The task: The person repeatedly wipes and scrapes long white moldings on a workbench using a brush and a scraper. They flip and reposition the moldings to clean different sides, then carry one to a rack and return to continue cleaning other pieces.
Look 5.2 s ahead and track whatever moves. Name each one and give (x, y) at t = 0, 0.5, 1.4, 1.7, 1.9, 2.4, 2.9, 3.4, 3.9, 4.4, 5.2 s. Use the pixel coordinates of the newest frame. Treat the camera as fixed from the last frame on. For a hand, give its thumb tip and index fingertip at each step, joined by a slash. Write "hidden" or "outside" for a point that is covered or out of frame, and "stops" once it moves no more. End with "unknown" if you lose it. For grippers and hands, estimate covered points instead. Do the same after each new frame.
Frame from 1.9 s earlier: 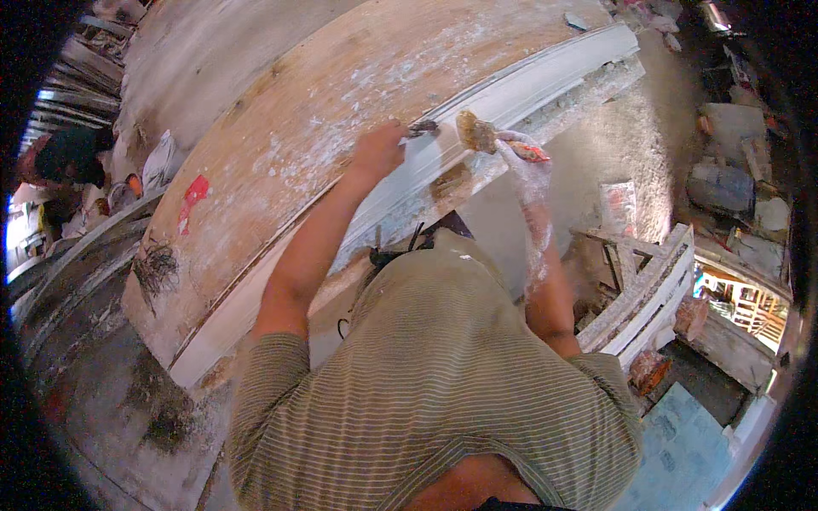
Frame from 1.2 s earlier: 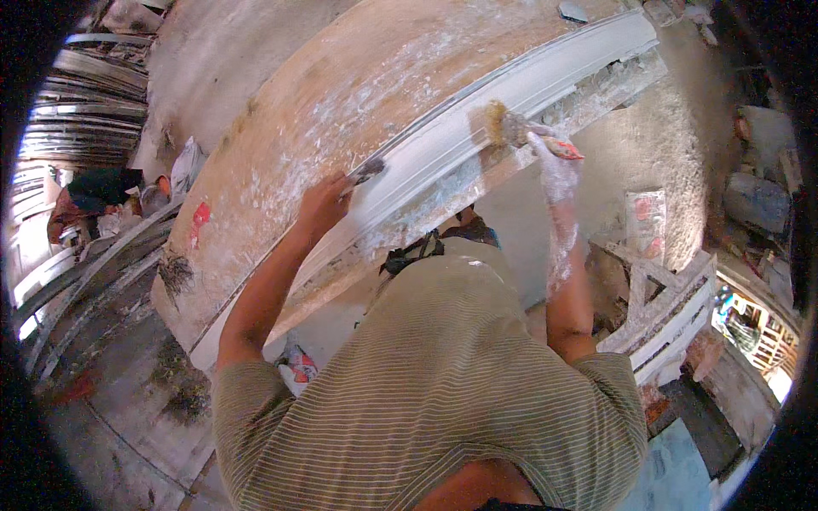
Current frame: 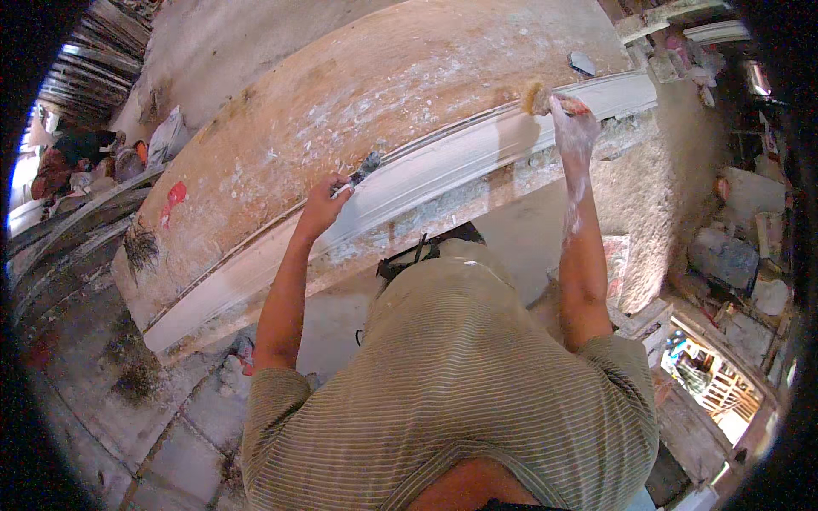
red-handled bristle brush: (548, 101) (567, 140) (657, 159) (667, 163) (658, 170) (658, 162) (644, 160) (616, 117) (606, 142) (616, 119) (624, 112)
small metal scraper: (358, 175) (357, 174) (547, 84) (613, 68) (622, 59) (619, 71) (570, 84) (418, 154) (441, 140) (495, 112) (442, 131)
left hand: (350, 193)/(344, 182) (346, 188)/(341, 180) (544, 91)/(535, 85) (612, 72)/(605, 65) (620, 64)/(613, 61) (613, 74)/(610, 66) (568, 95)/(560, 87) (412, 171)/(406, 159) (428, 155)/(429, 144) (483, 123)/(487, 113) (439, 142)/(434, 140)
right hand: (552, 98)/(552, 95) (575, 143)/(578, 138) (664, 164)/(663, 162) (671, 167)/(669, 166) (662, 174)/(660, 174) (663, 167)/(661, 166) (650, 165)/(648, 163) (625, 120)/(623, 116) (614, 146)/(615, 140) (625, 124)/(623, 119) (631, 117)/(630, 113)

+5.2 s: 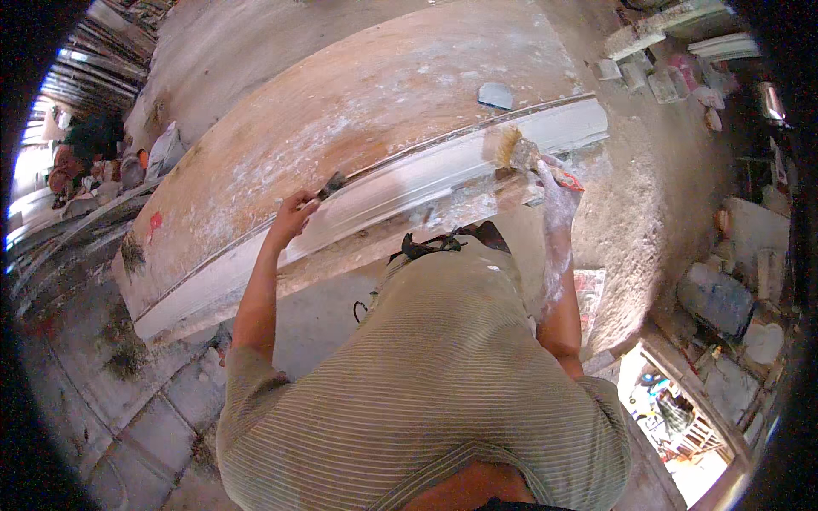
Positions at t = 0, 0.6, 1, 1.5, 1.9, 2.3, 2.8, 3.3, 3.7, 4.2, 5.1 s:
red-handled bristle brush: (533, 158) (572, 168) (600, 197) (573, 151) (576, 93) (353, 176) (241, 247) (244, 233) (180, 314) (157, 327) (143, 326)
small metal scraper: (325, 192) (559, 101) (569, 96) (534, 107) (405, 181) (286, 252) (218, 337) (233, 356) (219, 372) (199, 380) (144, 345)
left hand: (318, 204)/(319, 199) (555, 110)/(544, 103) (567, 93)/(566, 86) (537, 115)/(530, 108) (410, 197)/(401, 191) (296, 268)/(290, 263) (227, 343)/(226, 341) (241, 361)/(242, 360) (226, 377)/(227, 376) (203, 384)/(205, 383) (143, 352)/(141, 347)
right hand: (541, 165)/(544, 159) (581, 176)/(584, 172) (605, 202)/(606, 200) (576, 155)/(573, 152) (581, 94)/(581, 89) (371, 163)/(355, 166) (235, 247)/(238, 239) (243, 231)/(245, 225) (183, 316)/(183, 313) (155, 329)/(155, 324) (142, 330)/(144, 323)

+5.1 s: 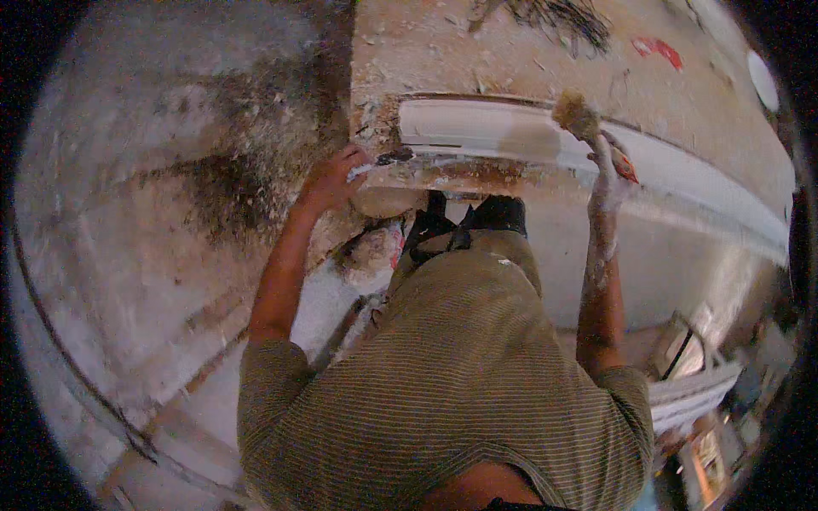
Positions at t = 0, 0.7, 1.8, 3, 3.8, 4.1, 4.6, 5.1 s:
red-handled bristle brush: (593, 133) (574, 236) (541, 201) (593, 249) (696, 196) (636, 218) (676, 254) (648, 268)
small metal scraper: (386, 158) (424, 145) (465, 148) (617, 172) (626, 165) (577, 154) (576, 154) (553, 160)
left hand: (364, 175)/(366, 159) (391, 149)/(401, 140) (443, 151)/(452, 136) (599, 172)/(604, 160) (615, 171)/(609, 159) (571, 165)/(565, 152) (568, 157)/(577, 146) (531, 173)/(541, 159)
right hand: (602, 140)/(605, 132) (580, 249)/(585, 243) (536, 201)/(538, 195) (599, 257)/(599, 252) (696, 201)/(700, 194) (633, 229)/(632, 222) (675, 259)/(676, 257) (652, 277)/(651, 274)

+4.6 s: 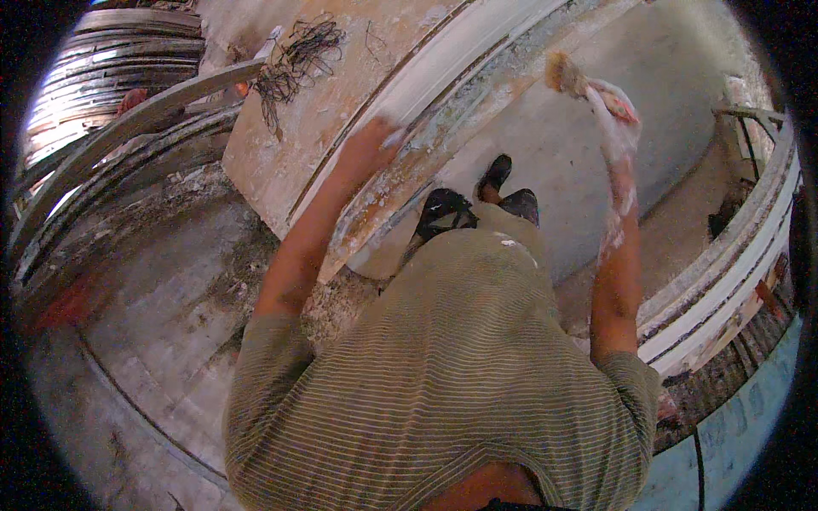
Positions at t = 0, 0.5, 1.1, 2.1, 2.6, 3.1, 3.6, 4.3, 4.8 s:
red-handled bristle brush: (585, 87) (570, 137) (600, 95) (671, 43) (644, 43) (532, 32) outside outside hidden
small metal scraper: (403, 133) (396, 157) (484, 63) outside (546, 9) (433, 110) (502, 48) outside outside
left hand: (398, 144)/(399, 126) (391, 186)/(390, 166) (471, 83)/(472, 73) outside (539, 20)/(536, 11) (438, 124)/(431, 118) (498, 67)/(489, 64) outside outside
right hand: (589, 93)/(590, 88) (581, 141)/(582, 136) (613, 99)/(611, 96) (678, 45)/(676, 44) (654, 45)/(652, 45) (552, 43)/(539, 33) outside outside unknown

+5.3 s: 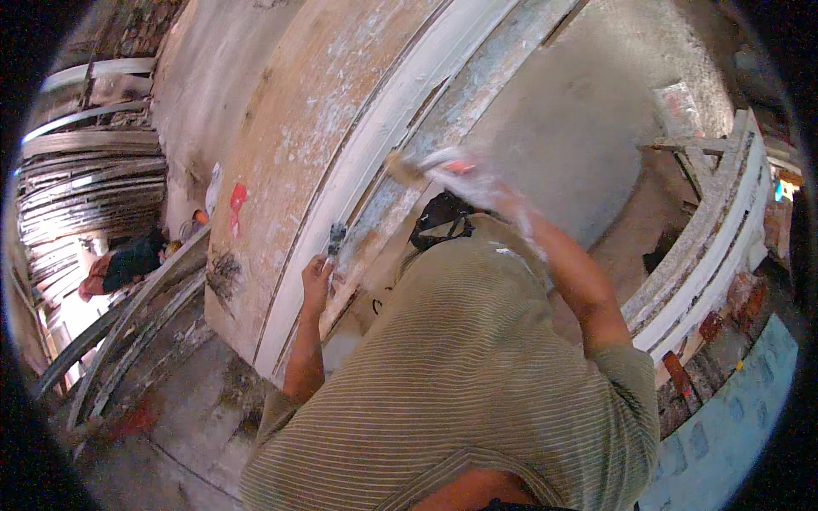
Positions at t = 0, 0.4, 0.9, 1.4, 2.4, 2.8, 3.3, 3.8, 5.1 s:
red-handled bristle brush: (426, 166) (489, 20) (551, 56) (612, 57) (594, 44) (556, 20) outside outside outside
small metal scraper: (334, 245) (408, 127) (445, 71) (404, 129) (480, 40) (449, 64) (502, 4) (483, 23) (509, 4)
left hand: (333, 258)/(331, 254) (406, 146)/(404, 144) (442, 82)/(437, 82) (407, 139)/(400, 139) (471, 58)/(470, 50) (453, 68)/(443, 62) (506, 14)/(496, 17) (490, 27)/(479, 31) (513, 12)/(507, 17)
right hand: (436, 175)/(432, 166) (488, 21)/(489, 21) (559, 58)/(558, 52) (622, 59)/(620, 56) (603, 47)/(602, 44) (565, 30)/(561, 22) outside outside outside

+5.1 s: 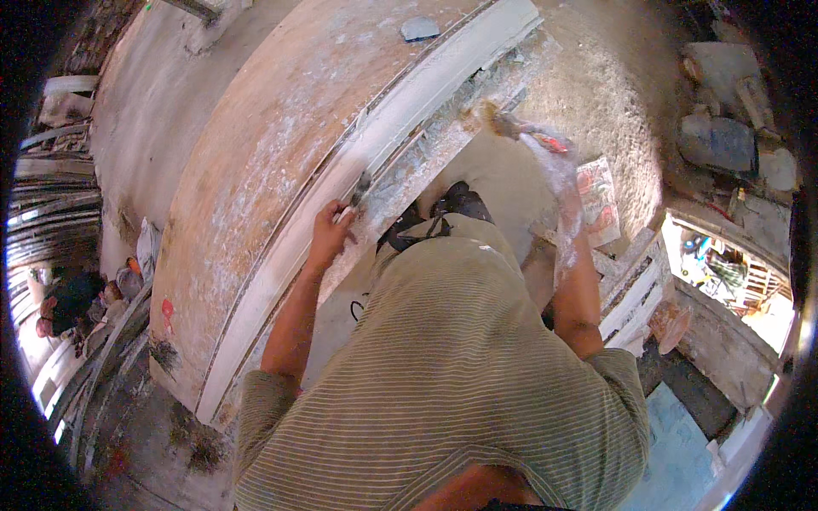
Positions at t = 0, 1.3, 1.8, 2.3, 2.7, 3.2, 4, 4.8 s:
red-handled bristle brush: (520, 130) (558, 84) (567, 72) (581, 76) (593, 72) (610, 106) (598, 100) (538, 17)
small metal scraper: (357, 195) (462, 81) (488, 49) (508, 32) (514, 27) (510, 29) (519, 28) (447, 54)
left hand: (356, 214)/(353, 210) (465, 96)/(455, 97) (488, 64)/(482, 67) (507, 41)/(501, 47) (515, 38)/(507, 38) (510, 38)/(500, 37) (518, 38)/(506, 36) (454, 64)/(450, 71)
right hand: (522, 139)/(523, 129) (565, 89)/(562, 85) (574, 78)/(572, 73) (586, 83)/(583, 78) (597, 78)/(595, 72) (613, 110)/(611, 107) (602, 105)/(601, 101) (544, 22)/(542, 23)

